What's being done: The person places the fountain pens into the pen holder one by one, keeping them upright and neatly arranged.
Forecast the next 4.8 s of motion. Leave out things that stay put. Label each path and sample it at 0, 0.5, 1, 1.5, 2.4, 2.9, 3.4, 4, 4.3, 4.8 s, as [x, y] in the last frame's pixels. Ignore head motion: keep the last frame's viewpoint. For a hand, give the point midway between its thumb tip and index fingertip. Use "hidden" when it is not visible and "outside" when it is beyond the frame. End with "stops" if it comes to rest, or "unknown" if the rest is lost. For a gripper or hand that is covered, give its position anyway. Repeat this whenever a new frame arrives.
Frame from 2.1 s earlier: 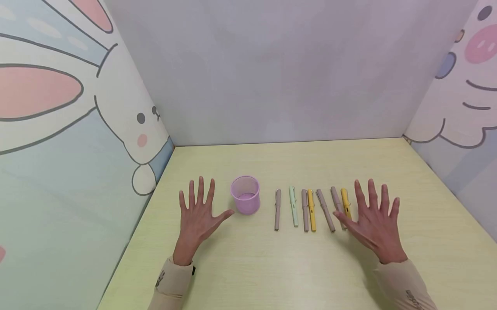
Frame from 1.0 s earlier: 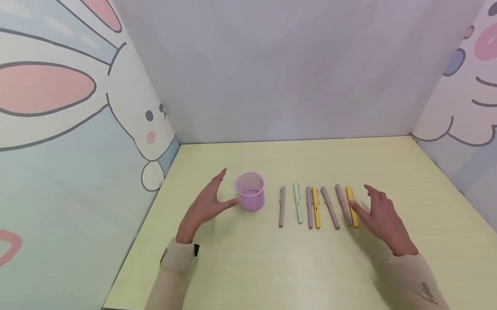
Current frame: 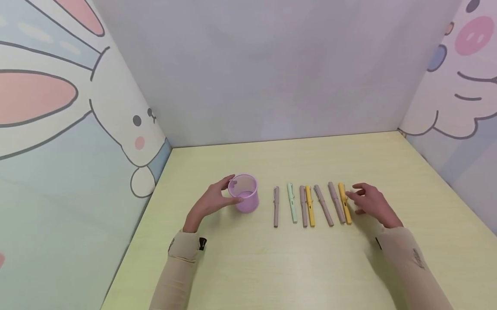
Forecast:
yellow fountain pen: [345, 203] [345, 203] [345, 203] [349, 204] [347, 186] [337, 181] [324, 180] [310, 177] [302, 175] [291, 174]
right hand: [354, 191] [349, 191] [347, 192] [350, 190] [353, 171] [345, 167] [330, 166] [317, 162] [310, 160] [297, 159]

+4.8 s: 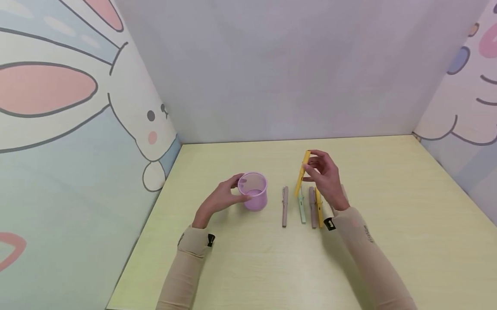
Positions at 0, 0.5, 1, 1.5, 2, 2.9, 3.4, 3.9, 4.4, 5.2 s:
yellow fountain pen: [302, 174] [291, 172] [284, 168] [278, 163] [271, 165] [264, 173] [264, 174] [264, 175] [254, 179] [254, 179]
right hand: [309, 159] [299, 156] [291, 153] [285, 149] [279, 152] [270, 161] [269, 162] [268, 163] [269, 163] [298, 155]

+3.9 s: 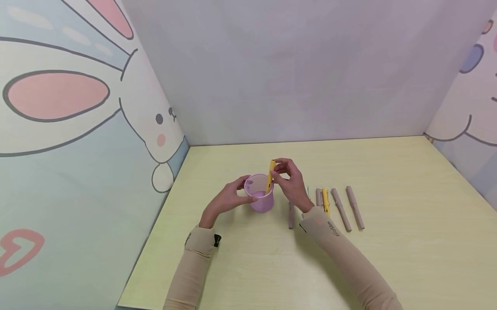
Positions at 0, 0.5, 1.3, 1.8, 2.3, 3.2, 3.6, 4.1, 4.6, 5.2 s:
yellow fountain pen: [269, 179] [260, 183] stops
right hand: [273, 168] [275, 168] [304, 160] [331, 160] [347, 164] [361, 171] [364, 174] [365, 177] [365, 179] [362, 183]

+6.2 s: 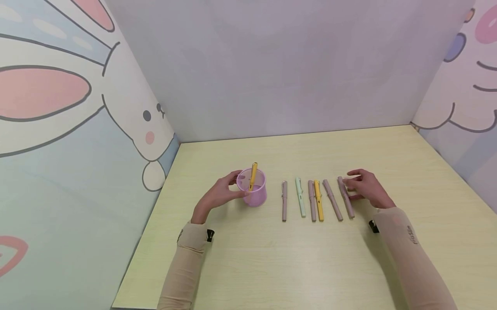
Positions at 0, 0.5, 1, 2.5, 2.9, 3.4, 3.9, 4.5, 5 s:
mauve-grey fountain pen: [346, 197] [345, 197] [345, 197] [347, 197] [347, 194] [346, 188] [346, 184] [344, 180] [342, 176]
right hand: [349, 177] [348, 180] [346, 181] [348, 182] [349, 178] [350, 172] [351, 167] [350, 164] [347, 161]

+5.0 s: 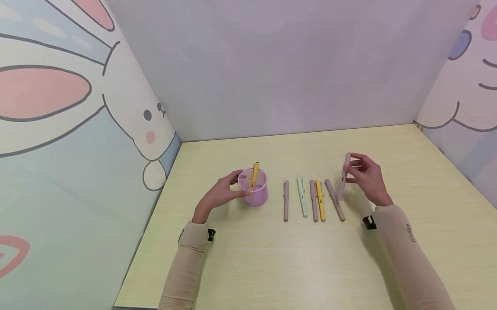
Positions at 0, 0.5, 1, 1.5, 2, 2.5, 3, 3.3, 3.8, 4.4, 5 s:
mauve-grey fountain pen: [344, 177] [340, 174] [336, 172] [331, 170] [324, 168] [318, 166] [311, 165] [306, 165] [297, 162] [288, 161] [280, 161]
right hand: [350, 161] [346, 158] [342, 157] [337, 154] [331, 153] [324, 150] [317, 149] [312, 148] [303, 146] [293, 145] [285, 145]

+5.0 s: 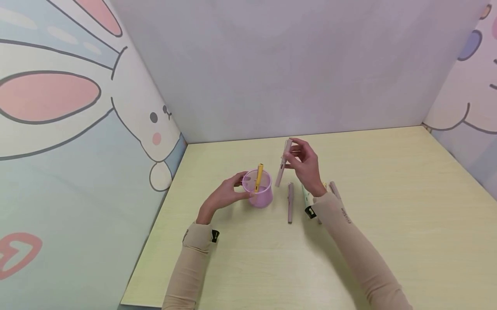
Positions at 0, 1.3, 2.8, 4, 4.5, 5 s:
mauve-grey fountain pen: [283, 163] [276, 163] [269, 172] [262, 182] stops
right hand: [288, 146] [282, 147] [270, 160] [297, 157] [317, 156] [330, 158]

